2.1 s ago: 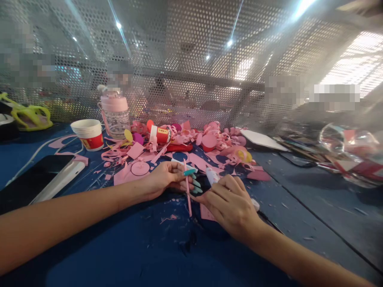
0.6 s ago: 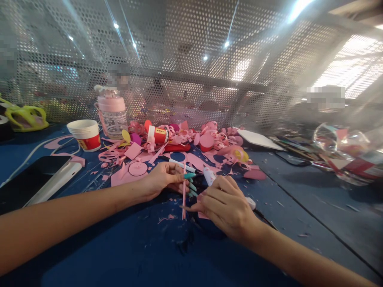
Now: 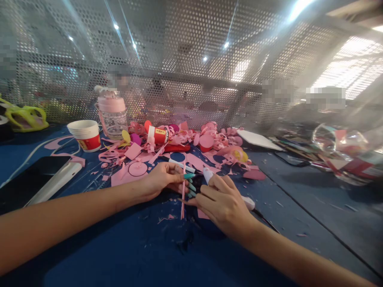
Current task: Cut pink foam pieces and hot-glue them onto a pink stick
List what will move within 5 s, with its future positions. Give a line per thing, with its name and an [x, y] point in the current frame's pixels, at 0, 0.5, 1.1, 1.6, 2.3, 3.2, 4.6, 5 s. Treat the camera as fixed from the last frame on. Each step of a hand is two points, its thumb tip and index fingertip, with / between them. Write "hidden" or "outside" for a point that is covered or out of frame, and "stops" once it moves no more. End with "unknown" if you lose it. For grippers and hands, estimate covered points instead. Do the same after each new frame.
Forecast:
right hand: [190, 200]/[202, 205] [192, 198]/[204, 205] [191, 200]/[197, 204] [189, 200]/[198, 204] [189, 201]/[198, 204] [189, 208]/[204, 213] [189, 213]/[203, 215] [190, 198]/[203, 206]

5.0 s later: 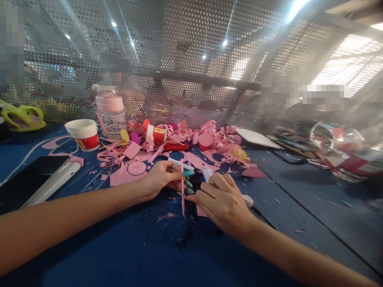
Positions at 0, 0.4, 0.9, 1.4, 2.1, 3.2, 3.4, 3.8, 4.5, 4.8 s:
right hand: [189, 196]/[202, 204] [190, 212]/[203, 215] [187, 211]/[202, 212] [187, 201]/[202, 207] [187, 199]/[201, 205] [186, 217]/[200, 218] [190, 195]/[203, 203] [186, 203]/[199, 207] [187, 200]/[198, 206] [186, 213]/[201, 216]

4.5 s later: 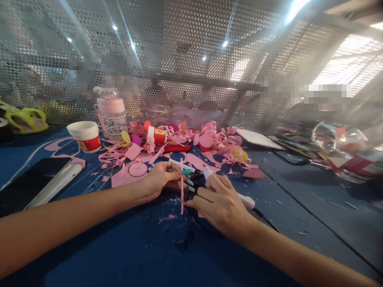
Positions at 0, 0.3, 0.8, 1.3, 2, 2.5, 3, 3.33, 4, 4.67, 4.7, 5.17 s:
white hot glue gun: [208, 173] [208, 173] [208, 173] [208, 173] [208, 173] [208, 173] [208, 173] [208, 173] [208, 173] [217, 185] stops
right hand: [188, 202]/[199, 208] [186, 214]/[201, 218] [186, 207]/[200, 210] [186, 199]/[200, 206] [184, 205]/[200, 212] [190, 192]/[201, 202] [187, 207]/[201, 217] [188, 198]/[199, 208] [184, 206]/[199, 212] [210, 183]/[215, 175] [211, 184]/[216, 175] [203, 196]/[218, 174]

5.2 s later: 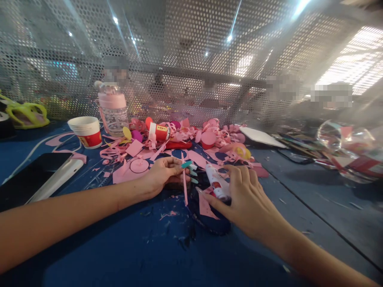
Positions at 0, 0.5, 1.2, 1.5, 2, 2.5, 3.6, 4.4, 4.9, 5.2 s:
pink stick: [184, 181] [185, 179] [186, 186] [186, 189] [185, 188] [185, 189] [186, 188] [188, 183] stops
white hot glue gun: [220, 184] [220, 184] [216, 176] stops
left hand: [187, 168]/[183, 164] [186, 166]/[182, 163] [195, 171]/[189, 171] [197, 174]/[188, 174] [196, 175]/[187, 175] [196, 174]/[188, 174] [196, 174]/[188, 174] [192, 167]/[184, 169] stops
right hand: [206, 193]/[221, 171] [222, 198]/[223, 183] [198, 200]/[202, 202] [195, 202]/[201, 204] [191, 203]/[200, 209] [190, 206]/[201, 212] [189, 214]/[202, 217] [191, 210]/[202, 208] [194, 202]/[199, 207] [199, 205]/[199, 212]

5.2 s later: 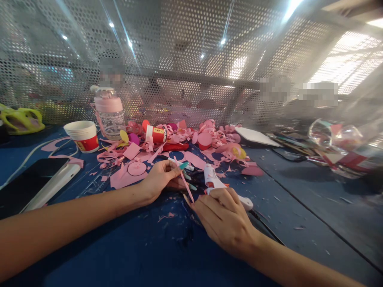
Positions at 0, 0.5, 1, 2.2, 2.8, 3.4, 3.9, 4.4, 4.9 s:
white hot glue gun: [214, 180] [214, 180] [214, 180] [214, 180] [214, 180] [214, 180] [214, 180] [224, 187] [226, 180]
left hand: [186, 168]/[179, 171] [184, 166]/[178, 169] [180, 165]/[176, 164] [182, 169]/[176, 166] [182, 168]/[178, 165] [174, 162]/[176, 158] [186, 170]/[186, 163] [188, 176]/[188, 168] [188, 170]/[187, 167]
right hand: [195, 205]/[196, 213] [196, 212]/[191, 213] [190, 209]/[201, 208] [203, 196]/[211, 211] [201, 201]/[208, 219] [203, 210]/[199, 215] [207, 198]/[230, 180] [230, 195]/[238, 192] unknown

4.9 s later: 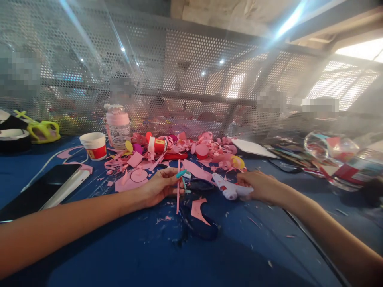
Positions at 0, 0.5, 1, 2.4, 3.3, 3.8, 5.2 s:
pink stick: [178, 187] [181, 189] [179, 188] [184, 188] [198, 192] [205, 197] [204, 196]
white hot glue gun: [217, 186] [219, 181] [230, 191] stops
left hand: [183, 176]/[183, 174] [183, 177]/[182, 176] [183, 177]/[179, 176] [188, 185]/[188, 174] [200, 201]/[195, 184] [124, 166]/[140, 160] unknown

